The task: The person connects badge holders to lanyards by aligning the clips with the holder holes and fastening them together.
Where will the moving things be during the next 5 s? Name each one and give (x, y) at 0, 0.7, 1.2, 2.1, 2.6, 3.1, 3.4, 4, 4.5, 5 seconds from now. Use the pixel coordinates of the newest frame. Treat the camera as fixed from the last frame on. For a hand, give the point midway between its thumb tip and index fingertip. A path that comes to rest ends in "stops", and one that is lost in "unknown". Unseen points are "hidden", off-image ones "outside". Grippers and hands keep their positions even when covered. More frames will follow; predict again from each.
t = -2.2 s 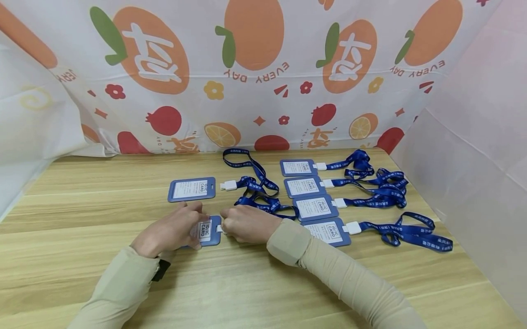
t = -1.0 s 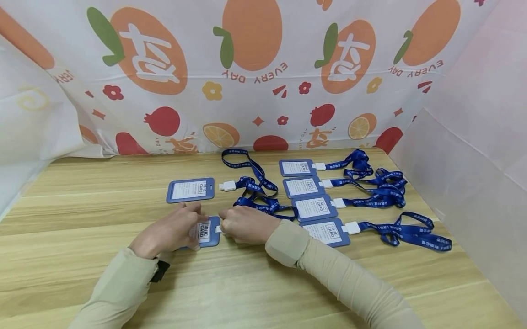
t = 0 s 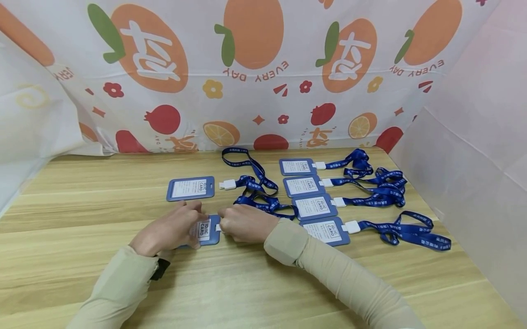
blue lanyard with white clip: (260, 204) (260, 204) (261, 205) (262, 204) (263, 204) (263, 203) (263, 204) (264, 202) (252, 219) (252, 219)
left hand: (188, 236) (190, 236) (189, 236) (190, 236) (190, 236) (190, 236) (190, 237) (193, 234) (194, 218) (190, 206)
right hand: (210, 232) (210, 231) (207, 232) (207, 232) (206, 232) (207, 233) (206, 232) (205, 229) (211, 206) (211, 200)

